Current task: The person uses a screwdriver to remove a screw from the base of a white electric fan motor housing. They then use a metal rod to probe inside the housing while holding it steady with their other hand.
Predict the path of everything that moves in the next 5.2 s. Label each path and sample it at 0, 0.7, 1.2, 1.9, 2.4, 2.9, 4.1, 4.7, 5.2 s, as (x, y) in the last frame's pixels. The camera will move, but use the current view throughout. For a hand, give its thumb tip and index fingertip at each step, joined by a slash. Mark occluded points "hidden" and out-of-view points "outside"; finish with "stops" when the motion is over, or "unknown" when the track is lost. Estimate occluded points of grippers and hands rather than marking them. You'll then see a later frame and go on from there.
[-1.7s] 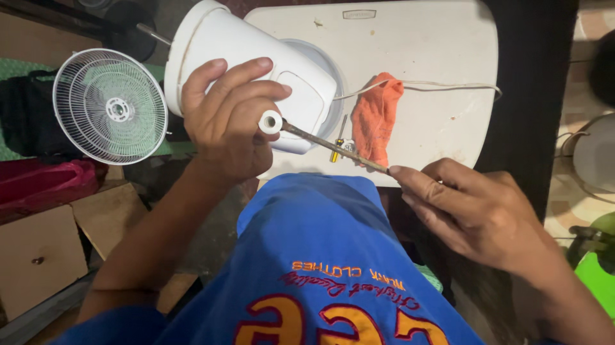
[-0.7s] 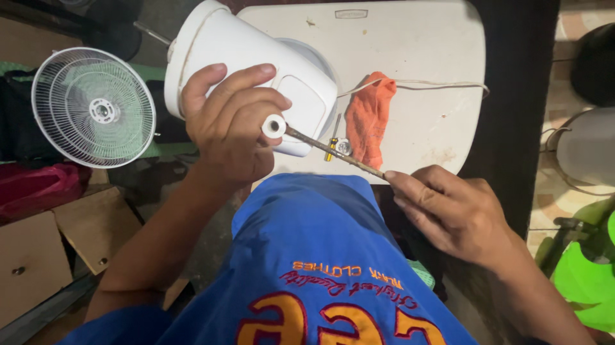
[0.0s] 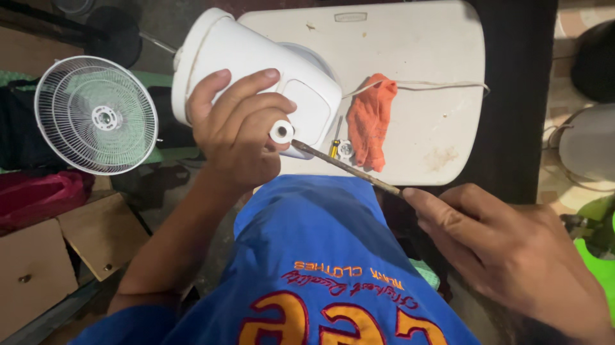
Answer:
long metal rod tool: (356, 172) (349, 166) (346, 164) (344, 162) (337, 163) (343, 164) (342, 162) stops
white plastic oscillation knob: (282, 132) (276, 130) (271, 130) (271, 133) (266, 129) (273, 121) hidden (266, 127) (264, 126)
left hand: (280, 124)/(276, 119) (277, 125)/(271, 119) (275, 127)/(270, 119) (275, 126)/(267, 125) (265, 110)/(270, 113) (264, 111)/(273, 108) (248, 128)/(282, 113) (266, 127)/(275, 108) (274, 130)/(275, 102)
right hand: (429, 232)/(411, 192) (433, 240)/(406, 186) (420, 232)/(401, 187) (411, 220)/(397, 181) (398, 222)/(388, 183) (409, 237)/(395, 191) (408, 233)/(394, 188) (407, 229)/(392, 185) (405, 225)/(389, 184)

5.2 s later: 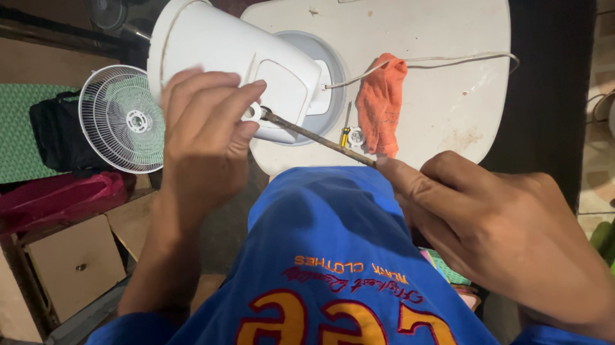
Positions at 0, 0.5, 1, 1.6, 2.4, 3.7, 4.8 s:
long metal rod tool: (332, 145) (333, 146) (328, 143) (329, 141) (334, 146) (321, 149) (322, 163)
white plastic oscillation knob: (251, 112) (250, 114) (238, 119) (245, 119) (252, 120) (251, 123) (205, 140)
left hand: (262, 116)/(260, 86) (272, 110)/(234, 109) (255, 97)/(233, 108) (276, 127)/(236, 108) (283, 127)/(242, 110) (280, 129)/(248, 113) (220, 120)/(213, 115)
right hand: (407, 210)/(386, 166) (407, 209)/(386, 166) (402, 189)/(377, 154) (403, 183)/(383, 152) (413, 201)/(393, 162) (412, 221)/(378, 170) (399, 215)/(375, 175)

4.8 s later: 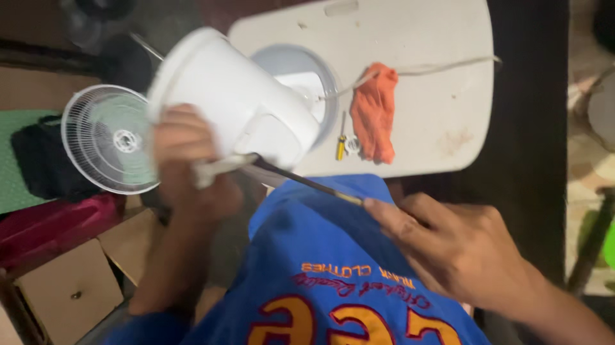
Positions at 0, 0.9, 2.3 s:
long metal rod tool: (320, 187) (346, 187) (375, 188)
white plastic oscillation knob: (208, 173) (272, 179) (286, 203)
white fan motor housing: (234, 101) (244, 104) (257, 116)
left hand: (222, 155)/(213, 148) (284, 179)/(277, 169) (277, 207)/(289, 184)
right hand: (396, 234)/(372, 197) (408, 235)/(395, 205) (422, 238)/(417, 211)

